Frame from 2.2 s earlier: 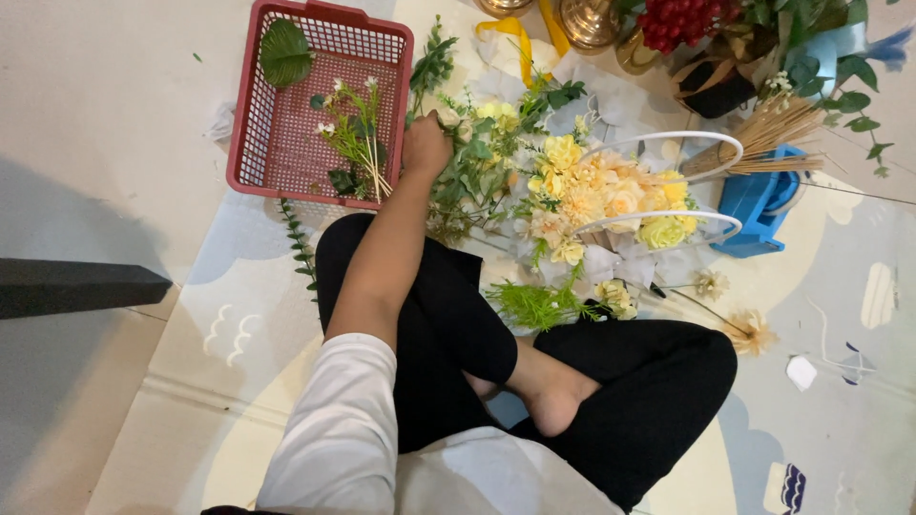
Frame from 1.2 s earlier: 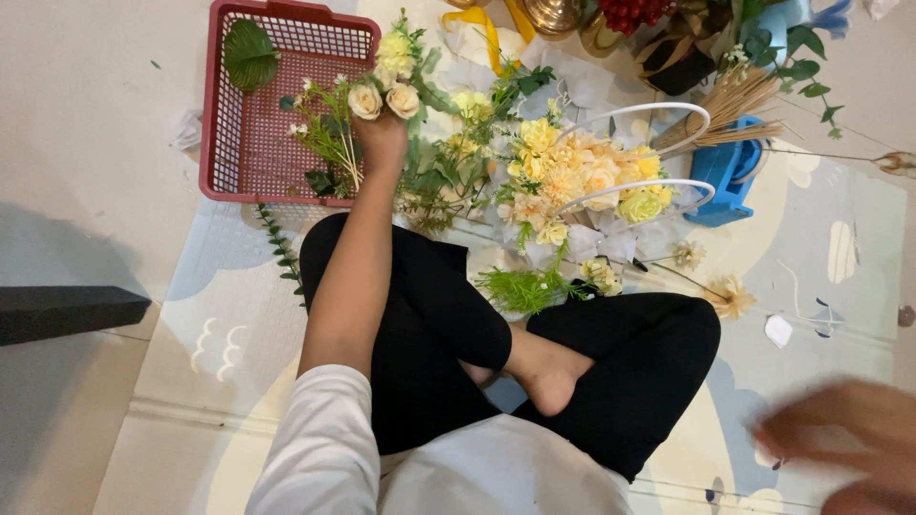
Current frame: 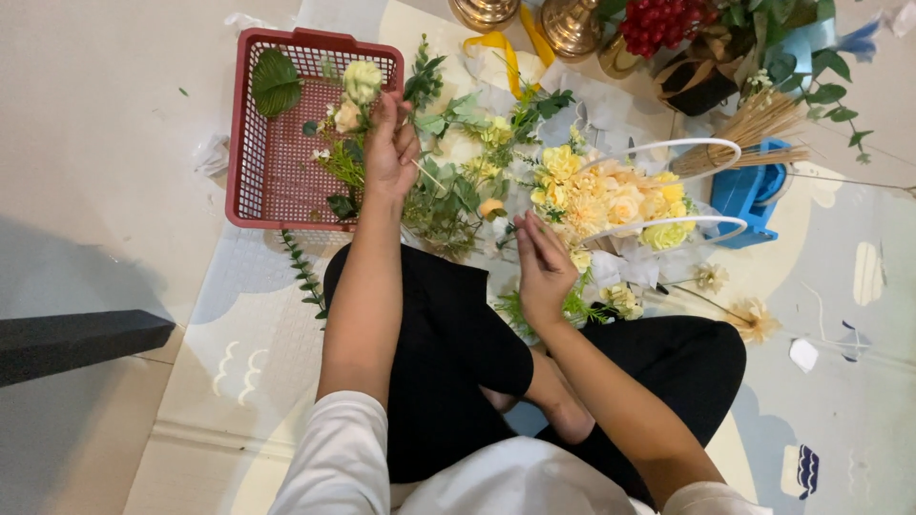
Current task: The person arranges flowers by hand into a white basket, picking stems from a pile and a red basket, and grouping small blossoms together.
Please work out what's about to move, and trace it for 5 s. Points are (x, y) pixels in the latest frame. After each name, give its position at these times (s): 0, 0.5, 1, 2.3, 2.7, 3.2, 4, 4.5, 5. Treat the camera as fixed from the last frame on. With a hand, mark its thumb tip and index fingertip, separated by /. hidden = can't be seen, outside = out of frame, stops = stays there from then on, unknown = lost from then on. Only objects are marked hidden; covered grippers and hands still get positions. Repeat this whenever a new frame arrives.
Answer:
cream rose sprig with greenery: (353, 112) (428, 128) (457, 161) stops
orange, white and cream blossom bunch: (497, 219) (552, 264) (599, 268) (636, 314) (641, 309) (691, 330) (715, 360) stops
left hand: (383, 97)/(399, 93) (458, 133)/(462, 138) (458, 185)/(443, 173) (596, 291)/(600, 268) (661, 315)/(648, 306) (730, 347)/(727, 342) (754, 368)/(776, 375) (756, 372)/(781, 380) (743, 375)/(743, 357)
right hand: (521, 234)/(527, 219) (590, 254)/(597, 252) (627, 307)/(641, 315) (676, 344)/(678, 339) (658, 352)/(666, 352) (680, 366)/(684, 362) (699, 380)/(707, 370) (709, 377)/(710, 369) (714, 380)/(719, 374)

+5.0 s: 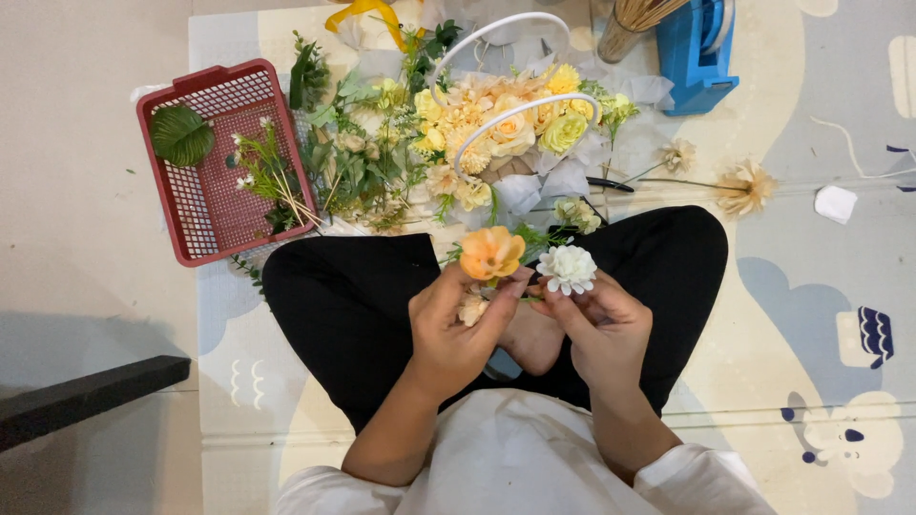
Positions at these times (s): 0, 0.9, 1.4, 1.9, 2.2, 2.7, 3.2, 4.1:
orange, white and cream blossom bunch: (520, 270) (461, 265) (476, 242) (463, 248) (469, 254) (452, 284) (504, 316) (501, 291)
left hand: (516, 284)/(498, 268) (496, 279)/(475, 272) (504, 271)/(486, 256) (501, 271)/(485, 253) (509, 288)/(489, 275) (514, 290)/(497, 276) (534, 297)/(530, 291) (494, 309)/(485, 255)
right hand: (550, 290)/(554, 284) (559, 307)/(575, 288) (549, 308)/(570, 299) (542, 308)/(557, 302) (545, 311)/(560, 305) (556, 309)/(562, 293) (541, 294)/(546, 285) (540, 298)/(540, 289)

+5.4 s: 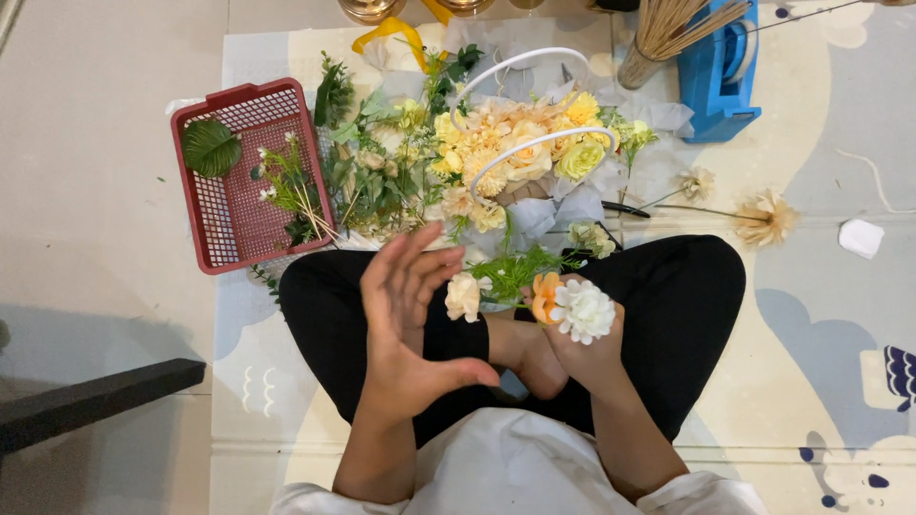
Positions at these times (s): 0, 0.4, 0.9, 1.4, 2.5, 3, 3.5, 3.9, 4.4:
orange, white and cream blossom bunch: (544, 303) (505, 284) (505, 268) (511, 255) (524, 262) (529, 268) (546, 295) (558, 317) (565, 311)
left hand: (488, 387)/(403, 240) (500, 290)/(500, 293) (490, 286)/(482, 270) (502, 283)/(494, 263) (534, 299)/(531, 297) (542, 301)/(534, 296) (537, 314)/(540, 314) (541, 325)/(535, 337) (548, 328)/(542, 332)
right hand: (532, 311)/(546, 288) (518, 304)/(521, 298) (514, 321)/(519, 313) (517, 319)/(521, 308) (537, 318)/(536, 309) (540, 319)/(548, 311) (539, 320)/(561, 319) (553, 318)/(575, 338) (555, 323)/(584, 322)

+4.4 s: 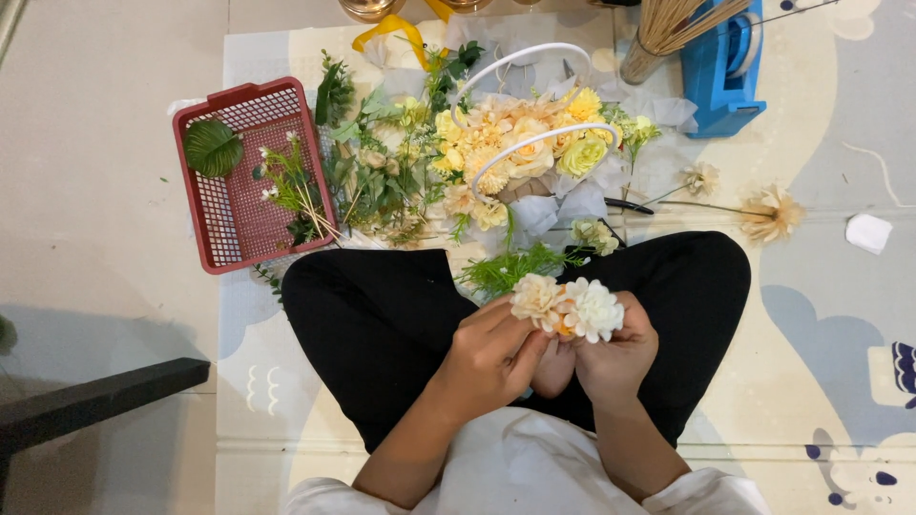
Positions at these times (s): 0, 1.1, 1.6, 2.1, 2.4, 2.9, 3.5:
orange, white and cream blossom bunch: (564, 309) (509, 283) (525, 304) (527, 349) (530, 360) (542, 349) (539, 333)
left hand: (546, 327)/(540, 331) (548, 318)/(538, 315) (535, 331)/(529, 337) (540, 333)/(542, 319) (539, 323)/(541, 320) (542, 328)/(536, 322) (529, 331)/(519, 330)
right hand: (554, 322)/(583, 320) (541, 316)/(546, 321) (548, 332)/(556, 335) (562, 353)/(553, 328) (580, 339)/(563, 328) (546, 329)/(551, 328) (541, 339)/(551, 334)

